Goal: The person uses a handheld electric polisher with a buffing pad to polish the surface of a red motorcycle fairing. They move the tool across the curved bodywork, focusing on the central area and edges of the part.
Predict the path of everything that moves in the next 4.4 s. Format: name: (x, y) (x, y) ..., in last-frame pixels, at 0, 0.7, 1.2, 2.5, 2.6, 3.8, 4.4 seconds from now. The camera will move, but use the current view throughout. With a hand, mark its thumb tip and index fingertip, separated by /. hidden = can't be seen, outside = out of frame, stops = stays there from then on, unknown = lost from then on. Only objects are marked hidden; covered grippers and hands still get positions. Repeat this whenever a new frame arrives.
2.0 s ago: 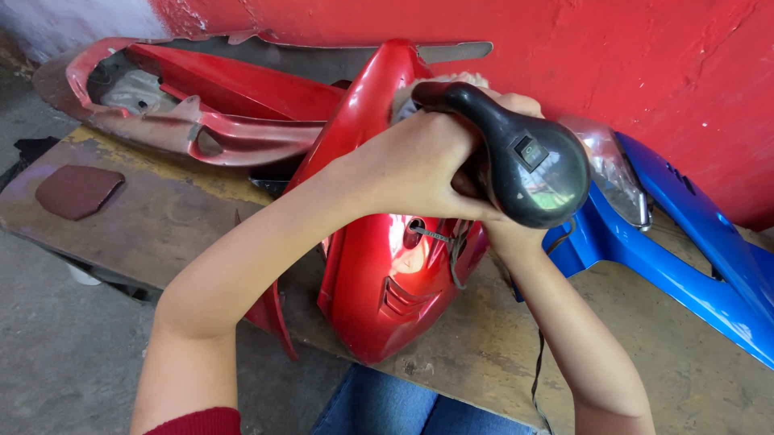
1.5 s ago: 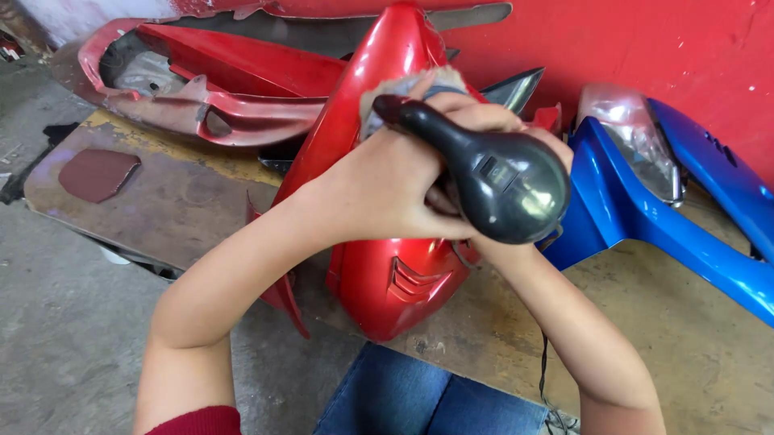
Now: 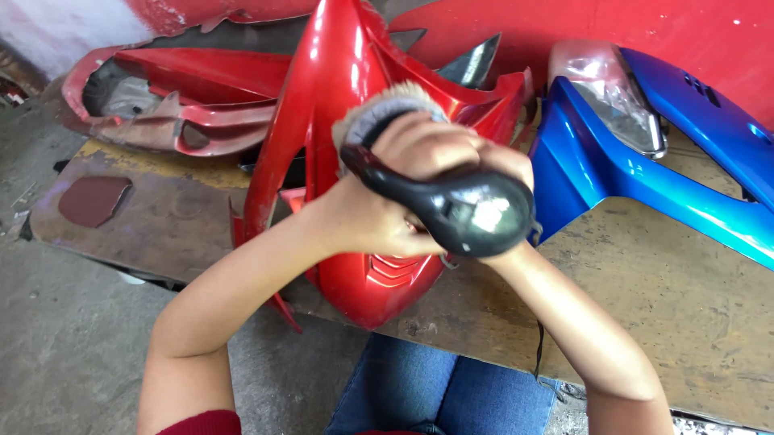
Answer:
black electric polisher with buffing pad: (438, 179) (502, 177) (527, 191) (550, 202) (557, 193) (540, 208) (515, 240)
left hand: (466, 237)/(480, 150) (519, 238)/(550, 162) (540, 251)/(580, 184) (544, 251)/(580, 188) (548, 243)/(579, 181) (551, 261)/(589, 195) (519, 298)/(562, 239)
right hand: (430, 170)/(426, 155) (517, 174)/(512, 172) (519, 197)/(541, 187) (529, 212)/(596, 194) (533, 200)/(597, 182) (515, 230)/(536, 212) (499, 260)/(526, 234)

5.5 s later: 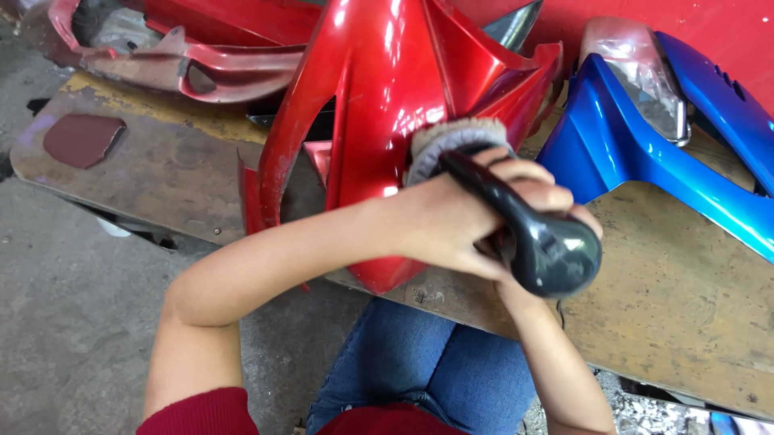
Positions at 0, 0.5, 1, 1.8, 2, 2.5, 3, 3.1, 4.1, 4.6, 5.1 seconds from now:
black electric polisher with buffing pad: (510, 215) (480, 221) (478, 248) (446, 283) (402, 287) (327, 283) (288, 275) (292, 286) (411, 336) (438, 331) (459, 318)
left hand: (505, 278)/(569, 211) (485, 292)/(534, 224) (489, 319)/(526, 264) (459, 339)/(465, 309) (419, 334)/(418, 313) (349, 301)/(335, 287) (303, 299)/(278, 275) (303, 309)/(279, 288) (415, 385)/(417, 373) (444, 380)/(450, 372) (485, 369)/(492, 354)
right hand: (501, 212)/(558, 212) (477, 231)/(528, 222) (519, 290)/(505, 278) (495, 306)/(501, 307) (451, 301)/(466, 303) (344, 285)/(354, 282) (312, 286)/(312, 264) (317, 301)/(315, 280) (446, 324)/(436, 319) (499, 388)/(502, 383) (508, 404)/(515, 397)

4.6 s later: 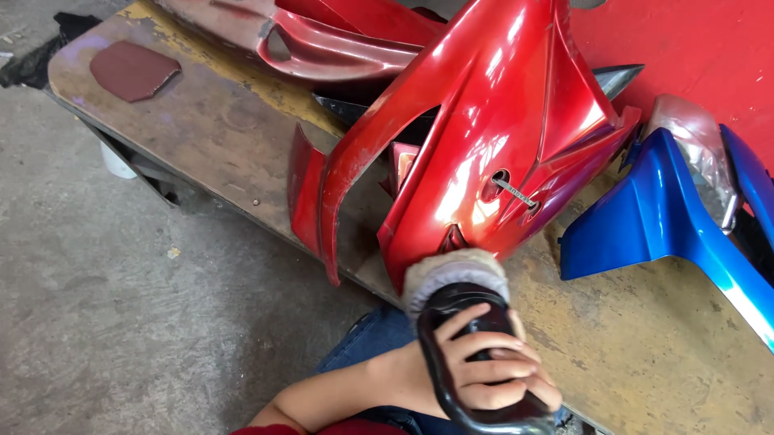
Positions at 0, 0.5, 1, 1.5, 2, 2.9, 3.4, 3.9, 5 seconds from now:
black electric polisher with buffing pad: (478, 348) (506, 340) (534, 329) (558, 327) (532, 311) (462, 298) (422, 280) (412, 250) (472, 184)
left hand: (504, 396)/(517, 390) (543, 394)/(561, 383) (571, 382)/(594, 361) (590, 377)/(615, 357) (572, 361)/(600, 345) (478, 349)/(493, 310) (428, 305)/(418, 276) (419, 271)/(400, 236) (498, 240)/(483, 157)
right hand: (512, 414)/(515, 411) (530, 432)/(536, 426) (566, 343)/(577, 345) (587, 342)/(599, 344) (564, 315)/(556, 294) (465, 310)/(474, 289) (443, 298)/(443, 272) (428, 273)/(424, 236) (477, 194)/(503, 156)

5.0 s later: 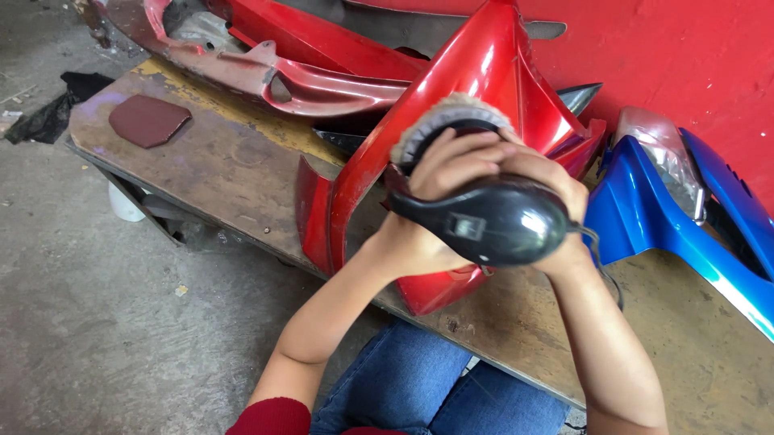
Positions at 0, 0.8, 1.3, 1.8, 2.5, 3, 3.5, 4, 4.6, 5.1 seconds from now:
black electric polisher with buffing pad: (481, 193) (438, 147) (420, 124) (441, 89) (485, 59) (494, 36) (519, 17) outside outside outside
left hand: (508, 238)/(494, 170) (467, 213)/(438, 115) (454, 186)/(420, 85) (469, 153)/(447, 42) (499, 128)/(484, 4) (502, 102)/(492, 13) (524, 79)/outside (518, 56)/outside (575, 59)/outside (600, 62)/outside
right hand: (484, 201)/(504, 168) (438, 167)/(459, 116) (421, 146)/(446, 91) (426, 118)/(467, 48) (454, 113)/(504, 14) (467, 87)/outside (483, 55)/outside (483, 35)/outside (541, 27)/outside (579, 7)/outside

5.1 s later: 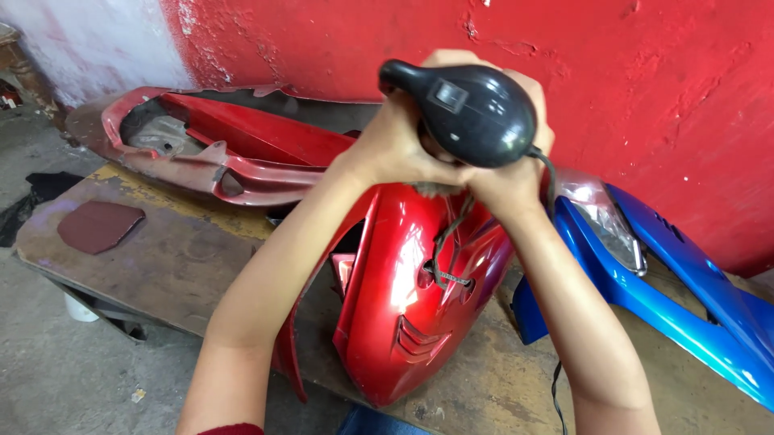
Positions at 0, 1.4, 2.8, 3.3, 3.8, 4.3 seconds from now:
black electric polisher with buffing pad: (466, 118) (520, 167) (490, 214) (459, 226) (422, 240) (457, 256)
left hand: (470, 176)/(469, 111) (509, 224)/(530, 128) (503, 284)/(514, 188) (483, 289)/(508, 191) (440, 306)/(467, 215) (480, 322)/(516, 246)
right hand: (441, 136)/(493, 79) (488, 181)/(556, 147) (467, 237)/(495, 204) (450, 239)/(478, 204) (418, 253)/(452, 221) (491, 325)/(540, 260)

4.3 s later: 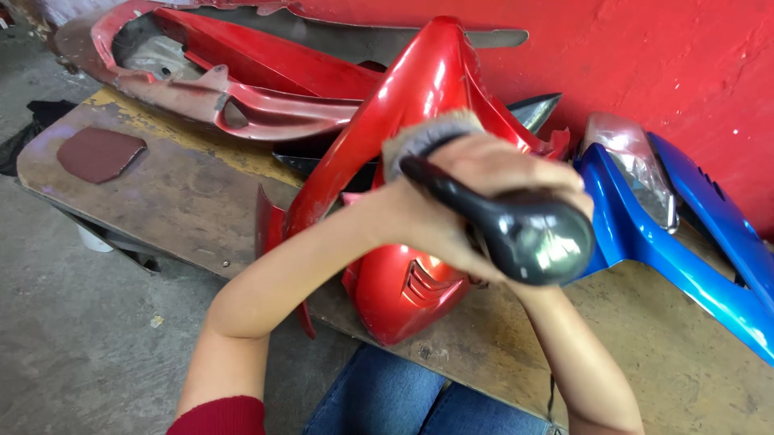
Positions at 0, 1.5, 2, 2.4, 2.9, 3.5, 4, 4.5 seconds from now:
black electric polisher with buffing pad: (496, 203) (454, 243) (426, 246) (409, 261) (387, 281) (411, 309) (447, 317) (455, 333)
left hand: (515, 276)/(573, 191) (475, 323)/(522, 251) (444, 322)/(472, 246) (422, 330)/(452, 257) (407, 307)/(431, 273) (419, 332)/(452, 315) (464, 366)/(502, 333) (476, 380)/(507, 353)
right hand: (525, 281)/(592, 213) (467, 247)/(499, 201) (441, 246)/(463, 233) (432, 262)/(436, 249) (415, 277)/(432, 265) (439, 304)/(446, 258) (461, 316)/(460, 277) (500, 336)/(486, 304)

